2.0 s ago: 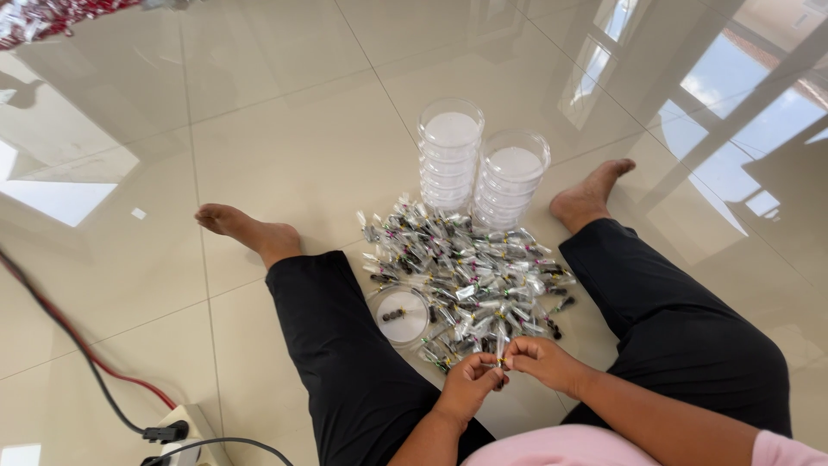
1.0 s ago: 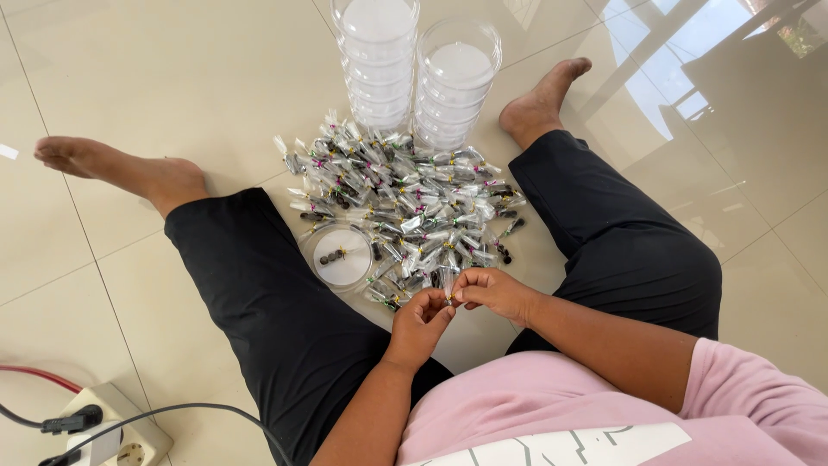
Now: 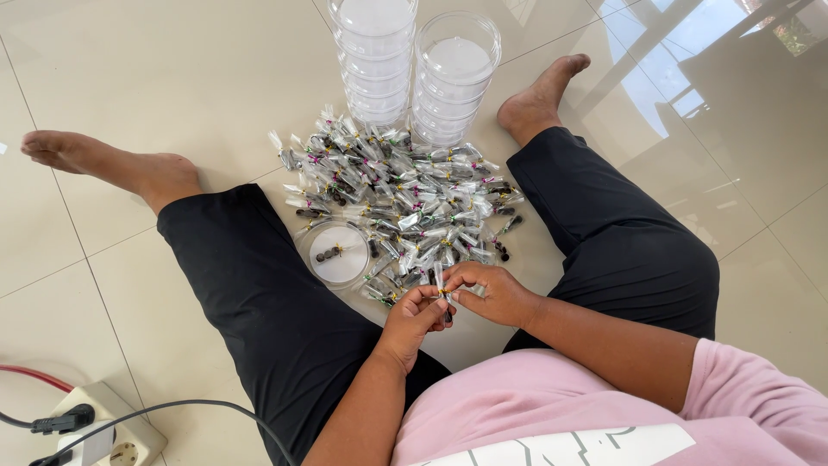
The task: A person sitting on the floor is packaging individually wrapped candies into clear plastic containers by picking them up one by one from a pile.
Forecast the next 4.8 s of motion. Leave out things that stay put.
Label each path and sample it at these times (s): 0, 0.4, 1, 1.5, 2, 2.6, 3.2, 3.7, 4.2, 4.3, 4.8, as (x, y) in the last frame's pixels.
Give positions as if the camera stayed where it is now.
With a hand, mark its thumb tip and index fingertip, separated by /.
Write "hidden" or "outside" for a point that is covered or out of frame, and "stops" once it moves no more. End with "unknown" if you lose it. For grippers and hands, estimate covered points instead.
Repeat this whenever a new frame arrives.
left hand: (443, 301)/(442, 291) (441, 302)/(439, 291) (440, 302)/(445, 292) (441, 302)/(443, 288) (429, 298)/(435, 286) (436, 303)/(437, 275) (439, 308)/(436, 278) (446, 315)/(439, 282) (443, 315)/(437, 280) (444, 316)/(438, 280) (442, 311)/(446, 296)

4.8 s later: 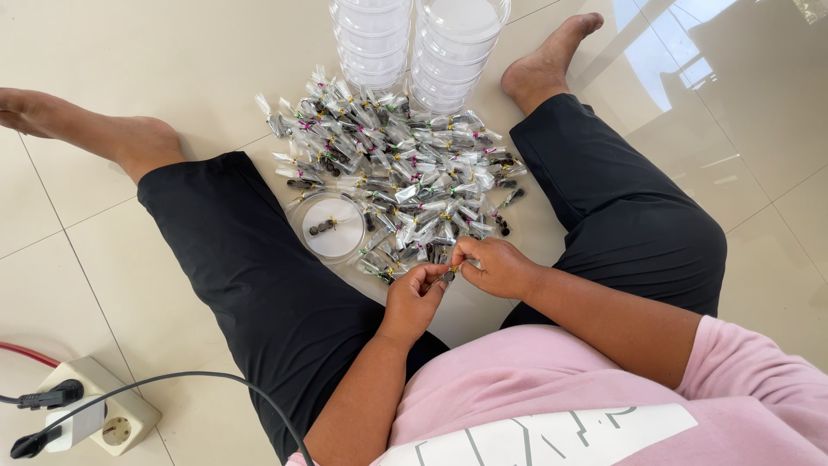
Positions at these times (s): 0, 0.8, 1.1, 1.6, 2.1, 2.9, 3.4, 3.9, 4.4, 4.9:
left hand: (442, 287)/(447, 272) (433, 282)/(435, 268) (429, 278)/(431, 267) (435, 282)/(437, 272) (431, 279)/(432, 270) (436, 280)/(432, 266) (437, 283)/(445, 277) (439, 289)/(444, 273) (438, 284)/(444, 255) (437, 286)/(440, 259)
right hand: (460, 267)/(461, 264) (454, 277)/(451, 273) (455, 277)/(457, 273) (456, 272)/(452, 263) (453, 276)/(446, 277) (457, 270)/(458, 275) (452, 261)/(454, 260) (451, 273)/(454, 271) (456, 262)/(455, 261) (453, 271)/(455, 269)

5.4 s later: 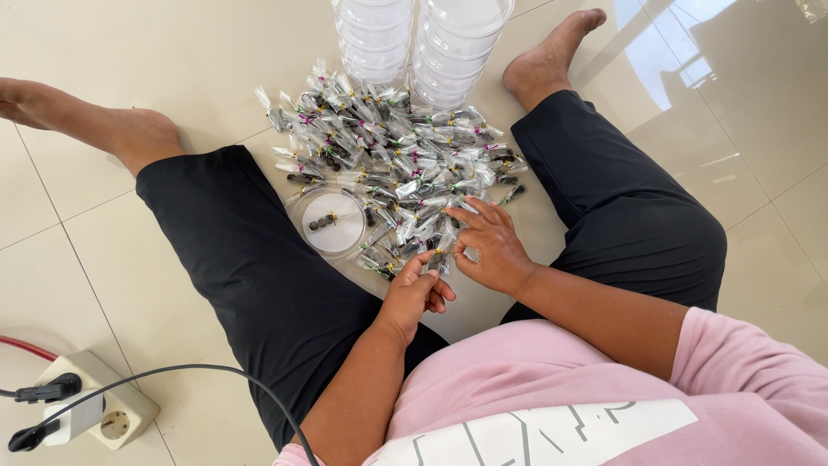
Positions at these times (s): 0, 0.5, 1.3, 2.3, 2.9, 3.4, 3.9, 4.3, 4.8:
clear-wrapped dark candy with gold twist tie: (440, 254) (440, 253) (458, 277) (445, 268) (441, 265) (445, 265) stops
left hand: (431, 274)/(438, 253) (428, 268)/(440, 255) (452, 289)/(461, 277) (445, 279)/(444, 258) (438, 274)/(438, 258) (444, 278)/(444, 263) (452, 282)/(447, 276) (441, 273)/(441, 269) (444, 274)/(446, 272)
right hand: (458, 254)/(464, 255) (455, 246)/(451, 224) (467, 268)/(461, 271) (450, 264)/(456, 262) (459, 264)/(452, 261) (448, 267)/(452, 261) (443, 270)/(446, 270) (453, 269)/(449, 271) (455, 275)/(451, 276)

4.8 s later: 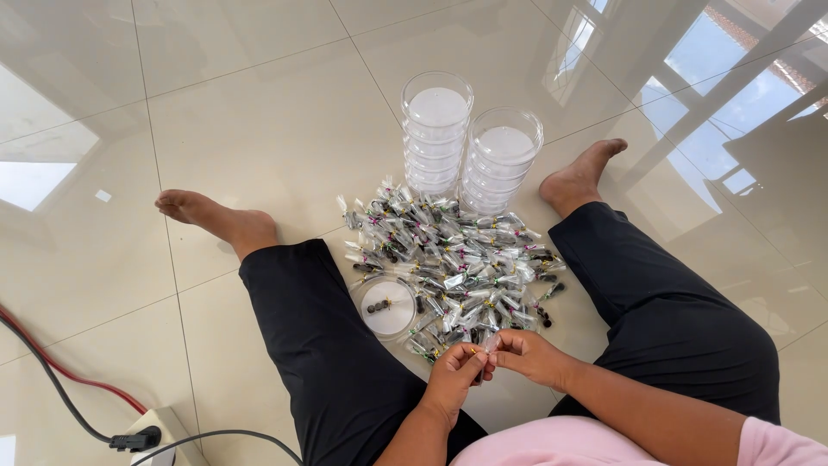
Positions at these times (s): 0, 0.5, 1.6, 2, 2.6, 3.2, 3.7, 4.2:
clear-wrapped dark candy with gold twist tie: (485, 355) (483, 353) (483, 354) (478, 355) (500, 369) (500, 375) (498, 377) (490, 365)
left hand: (482, 358)/(484, 357) (480, 357)/(476, 345) (485, 360)/(482, 357) (478, 362)/(477, 357) (500, 374)/(494, 369) (497, 378)/(495, 370) (499, 379)/(497, 377) (488, 368)/(488, 365)
right hand: (492, 360)/(489, 361) (494, 360)/(496, 360) (494, 359)/(494, 357) (491, 362)/(488, 360) (517, 378)/(512, 371) (522, 386)/(508, 374) (513, 378)/(506, 374) (507, 370)/(498, 361)

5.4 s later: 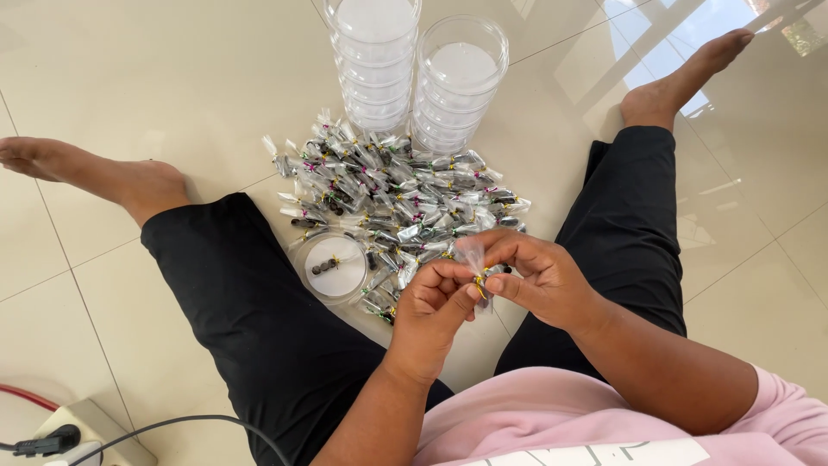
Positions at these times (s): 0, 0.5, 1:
clear-wrapped dark candy with gold twist tie: (479, 280) (484, 302) (472, 306)
left hand: (477, 288)/(469, 276) (495, 321)/(476, 301) (465, 305)/(464, 305)
right hand: (488, 283)/(479, 267) (493, 305)/(496, 299) (481, 305)/(484, 301)

